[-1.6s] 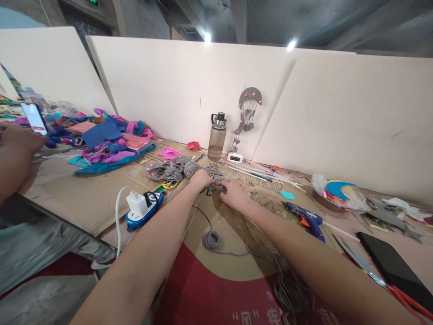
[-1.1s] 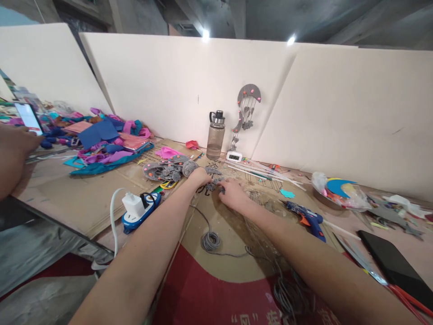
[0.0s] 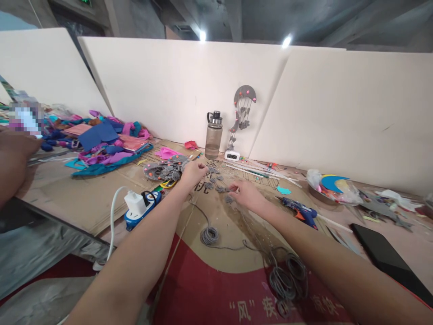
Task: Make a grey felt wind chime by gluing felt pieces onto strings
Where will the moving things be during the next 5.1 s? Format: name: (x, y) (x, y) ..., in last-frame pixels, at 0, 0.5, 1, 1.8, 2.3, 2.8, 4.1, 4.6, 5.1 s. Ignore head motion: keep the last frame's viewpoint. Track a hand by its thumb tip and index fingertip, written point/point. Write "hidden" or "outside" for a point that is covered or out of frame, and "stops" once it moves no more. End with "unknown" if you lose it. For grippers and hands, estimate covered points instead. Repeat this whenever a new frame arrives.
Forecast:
small grey felt piece on yarn: (229, 197) (230, 197) (232, 189) (233, 186) (235, 188) (234, 188) (234, 185) stops
left hand: (207, 169)/(206, 173) (220, 179)/(218, 185) (231, 191)/(230, 191) (233, 187)/(231, 187) (236, 188)/(233, 190) (233, 189)/(229, 192) (234, 183)/(229, 185) (235, 186)/(232, 189) (235, 184)/(231, 188)
right hand: (231, 193)/(229, 191) (235, 202)/(229, 199) (237, 192)/(230, 186) (237, 186)/(234, 192) (238, 185)/(236, 192) (242, 183)/(239, 189) (237, 182)/(238, 190) (241, 180)/(238, 186) (237, 183)/(237, 186)

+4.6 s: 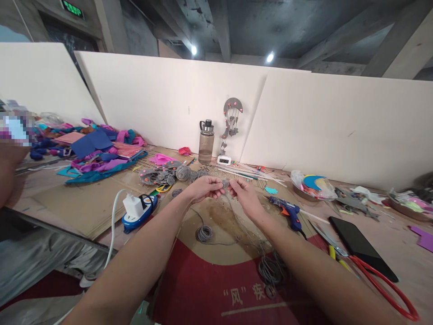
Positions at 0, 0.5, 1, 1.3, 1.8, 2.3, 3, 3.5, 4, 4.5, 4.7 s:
small grey felt piece on yarn: (226, 185) (225, 184) (225, 184) (225, 185) (225, 185) (227, 189) (218, 189) hidden hidden hidden hidden
left hand: (226, 186)/(223, 190) (225, 184)/(223, 188) (225, 189)/(222, 189) (226, 187)/(223, 190) (225, 187)/(222, 189) (200, 185)/(200, 186) (204, 194)/(205, 192) (200, 193)/(202, 192) (197, 189)/(198, 188) (197, 191)/(198, 190) (194, 191)/(195, 187)
right hand: (231, 180)/(229, 187) (227, 183)/(228, 186) (229, 184)/(230, 191) (229, 183)/(230, 191) (229, 185)/(230, 190) (229, 188)/(230, 193) (221, 188)/(222, 193) (211, 184)/(210, 187) (206, 183)/(206, 181) stops

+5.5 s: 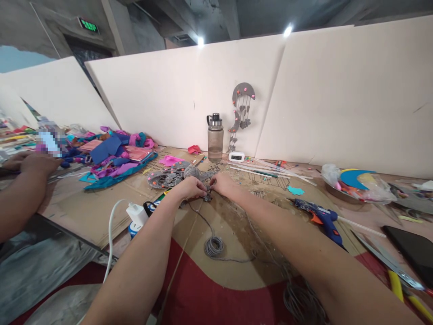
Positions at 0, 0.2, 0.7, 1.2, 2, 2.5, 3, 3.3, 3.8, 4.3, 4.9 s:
left hand: (205, 196)/(206, 195) (206, 196)/(206, 194) (206, 197)/(206, 195) (210, 196)/(204, 197) (204, 187)/(208, 186) stops
right hand: (211, 188)/(211, 186) (212, 186)/(210, 182) (212, 188)/(207, 186) (229, 179)/(228, 179) (215, 200)/(210, 193) (208, 207)/(205, 202) (209, 208)/(206, 202) (209, 208)/(206, 202) (210, 208)/(207, 203) (211, 206)/(209, 202) (214, 208)/(212, 204)

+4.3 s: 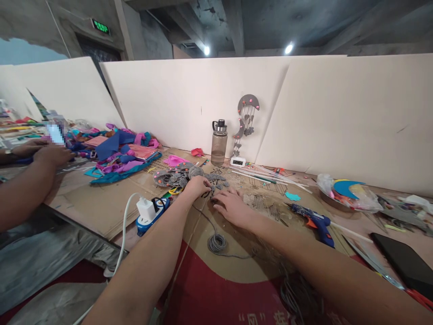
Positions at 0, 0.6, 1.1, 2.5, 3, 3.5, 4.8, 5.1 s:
blue hot glue gun: (317, 220) (317, 220) (317, 220) (306, 145) (259, 158) (247, 170) (251, 172) (251, 172)
left hand: (209, 190)/(210, 188) (209, 190)/(210, 187) (208, 188)/(208, 184) (215, 183)/(216, 185) (222, 190)/(223, 193) (225, 191)/(226, 191) (221, 183)/(223, 184) (227, 186)/(228, 189)
right hand: (215, 205)/(212, 202) (218, 207)/(215, 204) (259, 193)/(254, 186) (305, 161)/(307, 158) (252, 168)/(257, 166) (240, 178)/(242, 177) stops

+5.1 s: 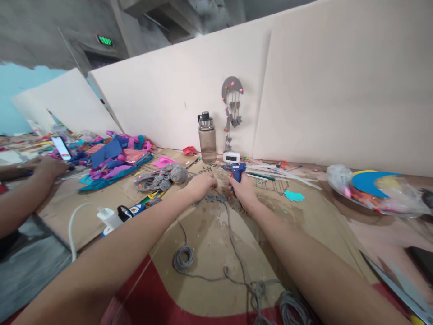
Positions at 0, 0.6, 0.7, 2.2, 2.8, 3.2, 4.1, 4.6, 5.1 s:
blue hot glue gun: (236, 170) (237, 171) (237, 170) (230, 168) (224, 171) (224, 171) (224, 173) (230, 169) (235, 170)
left hand: (213, 187)/(215, 190) (214, 184)/(216, 186) (214, 186)/(216, 188) (216, 195)/(215, 194) (214, 197)/(212, 194) (211, 195)/(210, 192) (217, 199)/(214, 189) stops
right hand: (230, 179)/(233, 177) (230, 179)/(233, 177) (230, 179)/(233, 177) (227, 179)/(224, 173) (222, 181)/(220, 173) (222, 182)/(221, 175) (222, 183)/(220, 176) (228, 180)/(226, 173) (234, 184)/(231, 175)

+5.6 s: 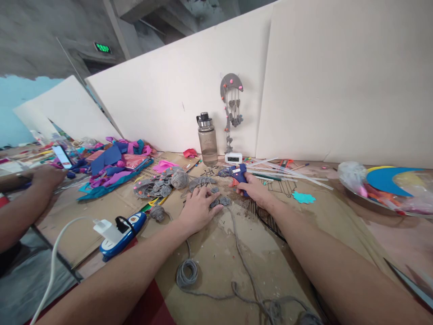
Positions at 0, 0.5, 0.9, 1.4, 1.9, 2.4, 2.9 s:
right hand: (237, 188)/(234, 179) (236, 184)/(237, 185) stops

